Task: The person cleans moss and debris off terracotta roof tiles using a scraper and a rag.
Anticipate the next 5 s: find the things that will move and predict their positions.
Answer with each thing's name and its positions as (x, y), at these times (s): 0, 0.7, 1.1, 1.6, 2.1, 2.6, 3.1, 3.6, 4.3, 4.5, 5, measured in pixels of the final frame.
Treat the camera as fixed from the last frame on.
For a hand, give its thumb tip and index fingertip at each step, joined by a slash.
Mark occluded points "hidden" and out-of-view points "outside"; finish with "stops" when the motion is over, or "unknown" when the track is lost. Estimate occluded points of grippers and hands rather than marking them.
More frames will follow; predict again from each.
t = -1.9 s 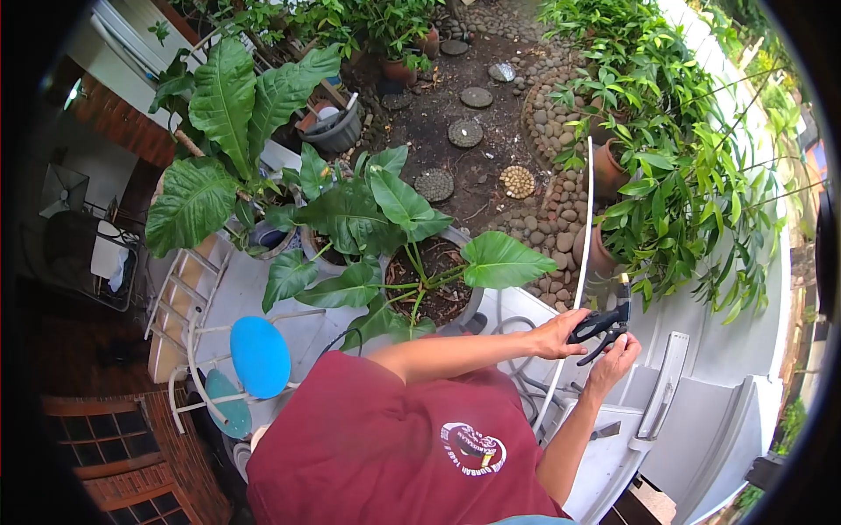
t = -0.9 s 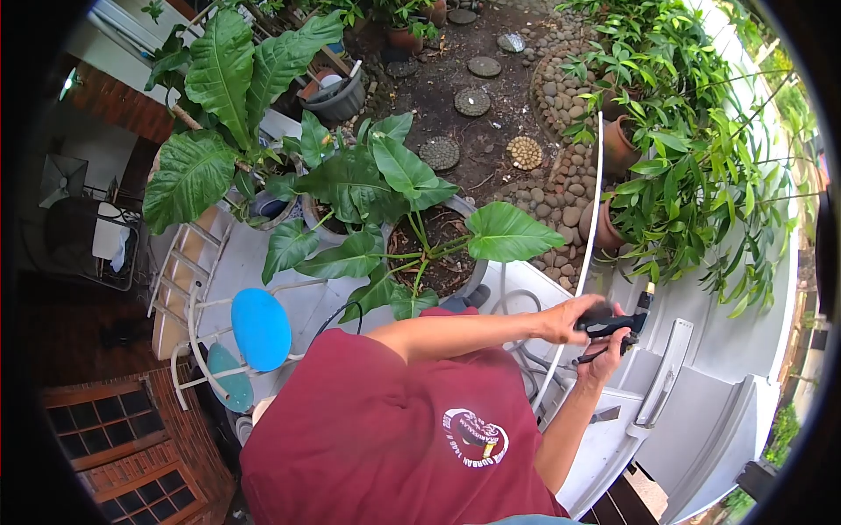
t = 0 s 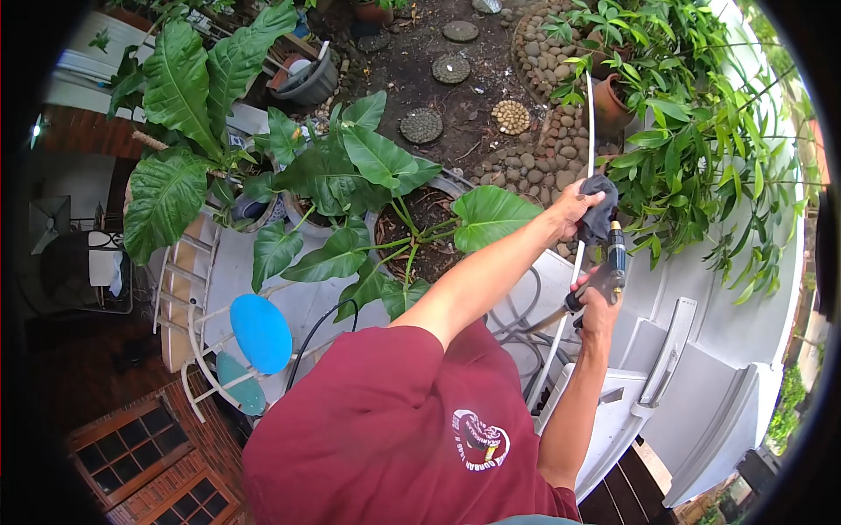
black spray nozzle with hose: (614, 269) (616, 275) (607, 262) (600, 262) (612, 269) (644, 282) (652, 297) (651, 302) (622, 293) (619, 297) (622, 306)
dark grey rag: (597, 207) (591, 207) (595, 199) (589, 188) (593, 210) (588, 272) (595, 244) (601, 264) (613, 260) (608, 267) (619, 233)
left hand: (603, 195)/(606, 183) (598, 200)/(598, 185) (598, 185)/(605, 175) (579, 158)/(608, 166) (598, 198)/(602, 192) (580, 268)/(599, 249) (592, 236)/(605, 222) (603, 235)/(614, 247) (617, 273)/(619, 245) (614, 279)/(618, 252) (618, 210)/(630, 204)
right hand: (587, 292)/(594, 271) (584, 293)/(597, 269) (578, 286)/(587, 262) (575, 281)/(579, 265) (587, 289)/(592, 267) (616, 312)/(621, 274) (620, 326)/(633, 293) (620, 323)/(631, 301) (593, 306)/(604, 286) (589, 309)/(605, 287) (598, 317)/(606, 310)

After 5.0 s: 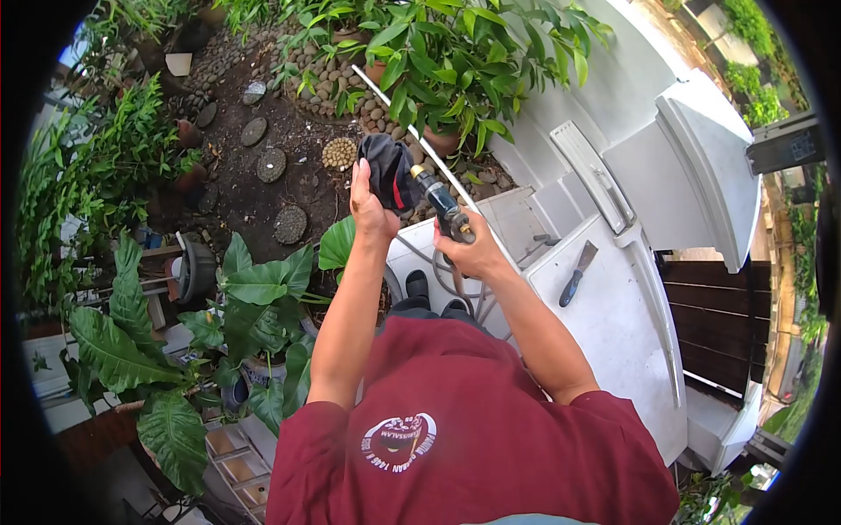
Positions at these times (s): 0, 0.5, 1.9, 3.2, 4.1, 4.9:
black spray nozzle with hose: (447, 210) (439, 206) (451, 158) (475, 202) stops
dark grey rag: (389, 171) (386, 178) (421, 175) (440, 201) (439, 219) (438, 220)
left hand: (365, 161)/(376, 144) (351, 150)/(384, 157) (412, 125)/(427, 122) (443, 154)/(461, 158) (445, 162)/(465, 160) (449, 167)/(466, 159)
right hand: (435, 238)/(438, 227) (435, 239)/(429, 230) (455, 239)/(445, 205) (464, 244)/(472, 221) (468, 236)/(460, 217) (476, 237)/(466, 215)

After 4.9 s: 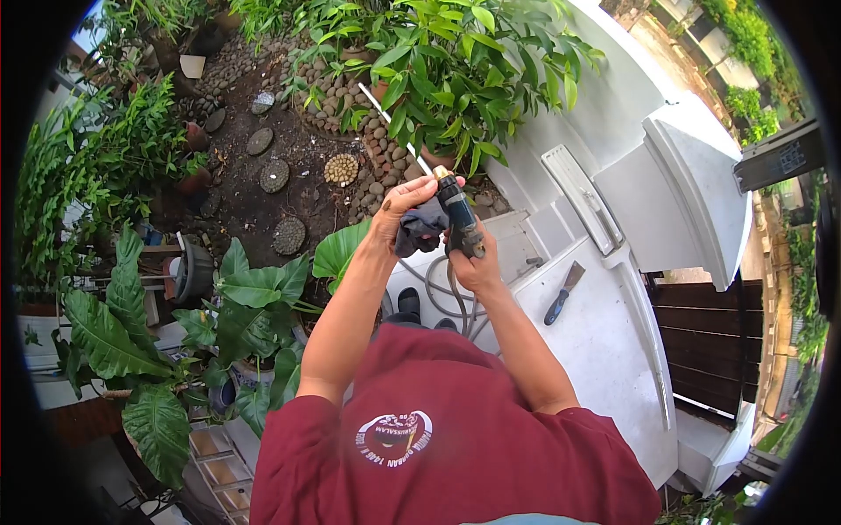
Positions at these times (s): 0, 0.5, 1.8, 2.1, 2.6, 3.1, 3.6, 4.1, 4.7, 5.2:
black spray nozzle with hose: (459, 214) (459, 215) (452, 225) (453, 228) (454, 231) (445, 228) (429, 230) (426, 229) (419, 227) (407, 218)
dark grey rag: (420, 228) (423, 226) (413, 232) (409, 234) (418, 239) (405, 245) (393, 249) (394, 241) (389, 241) (377, 226)
left hand: (433, 180)/(450, 175) (440, 180)/(450, 169) (422, 193)/(435, 191) (424, 193)/(439, 180) (420, 206)/(428, 177) (410, 200)/(424, 169) (386, 201)/(415, 181) (396, 189)/(415, 198) (391, 191)/(413, 203) (373, 176)/(394, 185)
right hand: (458, 248)/(450, 228) (458, 246)/(450, 227) (457, 254)/(447, 238) (457, 257)/(448, 241) (454, 262)/(443, 246) (445, 259)/(435, 242) (434, 262)/(427, 247) (433, 256)/(424, 236) (429, 258)/(421, 236) (414, 243)/(409, 226)

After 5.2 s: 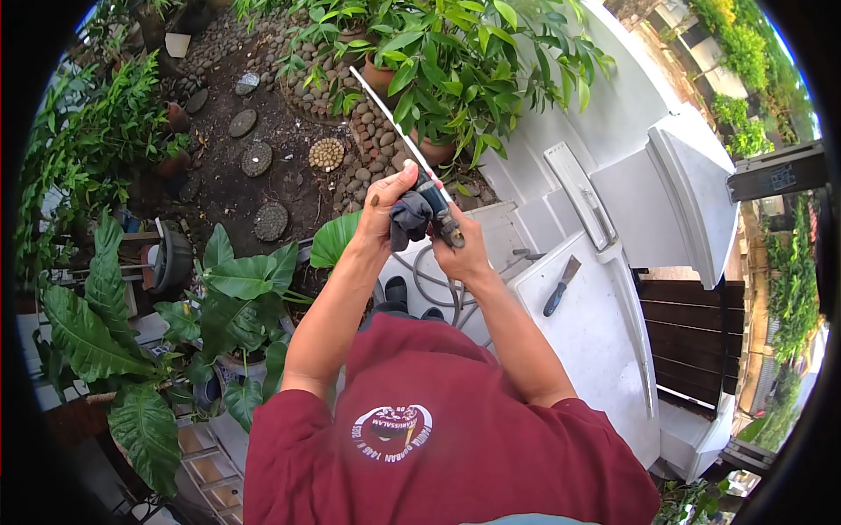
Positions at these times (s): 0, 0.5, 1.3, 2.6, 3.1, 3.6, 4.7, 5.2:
black spray nozzle with hose: (438, 210) (435, 195) (450, 194) (775, 337) (715, 272) (665, 233) (668, 306) (658, 299)
dark grey rag: (410, 218) (412, 206) (402, 200) (375, 238) (382, 246) (395, 266) (473, 310) (473, 314)
left hand: (411, 165)/(428, 175) (404, 152)/(421, 162) (396, 138)/(418, 149) (384, 195)/(391, 196) (388, 205)/(395, 209) (407, 229)/(410, 234) (493, 274)/(485, 275) (489, 283)/(481, 285)
right hand: (440, 236)/(435, 218) (432, 229)/(421, 203) (431, 234)/(428, 213) (786, 338)/(777, 278) unknown

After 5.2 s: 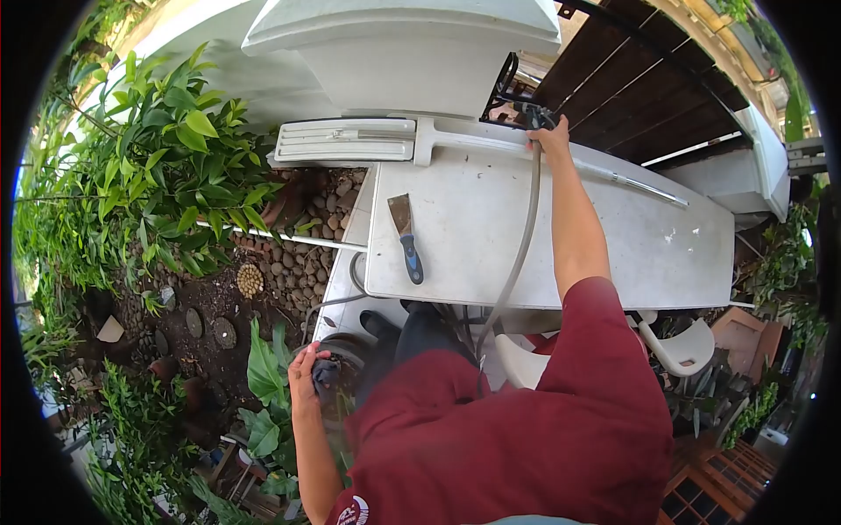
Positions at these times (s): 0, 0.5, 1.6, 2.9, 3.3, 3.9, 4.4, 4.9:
black spray nozzle with hose: (536, 117) (532, 118) (507, 152) hidden hidden hidden hidden hidden
dark grey rag: (326, 375) (329, 378) (327, 391) (341, 474) (322, 476) (321, 496) (324, 505) (297, 519)
blue-handled metal scraper: (406, 238) (406, 238) (407, 239) (316, 328) (296, 387) (304, 465) (301, 489) (271, 508)
left hand: (309, 346)/(317, 343) (310, 348)/(318, 345) (316, 381)/(311, 368) (334, 480)/(330, 474) (318, 478)/(313, 475) (325, 512)/(314, 506) outside outside
right hand: (530, 134)/(561, 116) (525, 132)/(559, 113) (396, 271)/(413, 245) (322, 353)/(325, 347) (302, 413)/(303, 407) (314, 487)/(309, 479) (314, 507)/(311, 501) (287, 524)/(288, 515)

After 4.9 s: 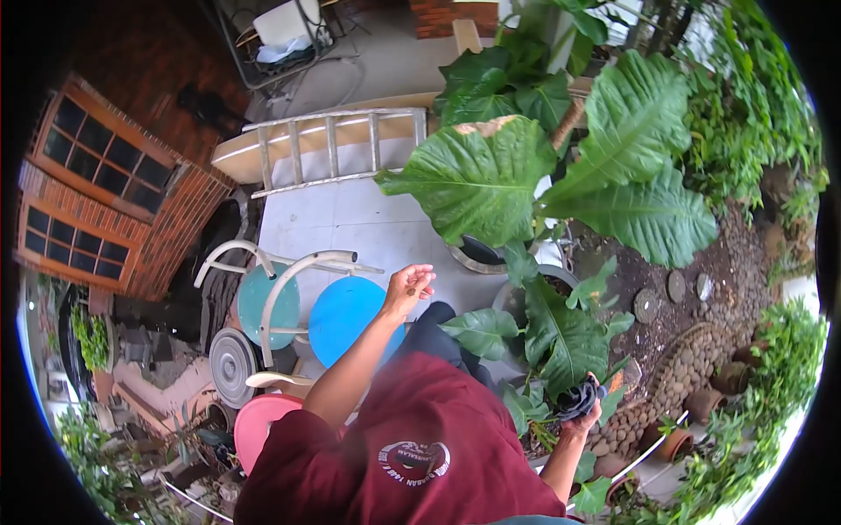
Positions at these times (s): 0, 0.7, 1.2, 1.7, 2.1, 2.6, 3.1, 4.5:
dark grey rag: (578, 399) (471, 73) outside outside outside outside outside outside
blue-handled metal scraper: (615, 383) (494, 40) outside outside outside outside hidden hidden
left hand: (428, 275)/(430, 268) (310, 65)/(341, 48) (224, 49)/(247, 18) (244, 44)/(261, 28) (247, 19)/(264, 8) (274, 13)/(287, 5) outside outside
right hand: (596, 391)/(590, 375) (459, 71)/(466, 70) outside outside outside outside outside outside

